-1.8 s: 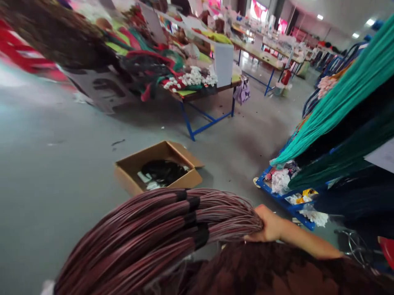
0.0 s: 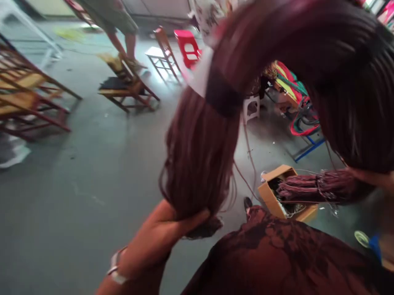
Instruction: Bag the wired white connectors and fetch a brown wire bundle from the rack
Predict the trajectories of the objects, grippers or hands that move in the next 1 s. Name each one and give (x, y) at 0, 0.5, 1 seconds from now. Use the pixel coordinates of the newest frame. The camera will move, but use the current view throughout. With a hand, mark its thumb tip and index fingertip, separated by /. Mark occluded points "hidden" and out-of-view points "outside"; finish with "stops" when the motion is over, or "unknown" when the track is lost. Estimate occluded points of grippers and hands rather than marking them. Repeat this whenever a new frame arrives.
brown wire bundle: (295, 41) (159, 31) (156, 18)
left hand: (215, 207)/(211, 207) (117, 87)/(124, 94) (91, 20)/(99, 29)
right hand: (331, 160)/(330, 154) (203, 87)/(210, 90) (182, 54)/(188, 58)

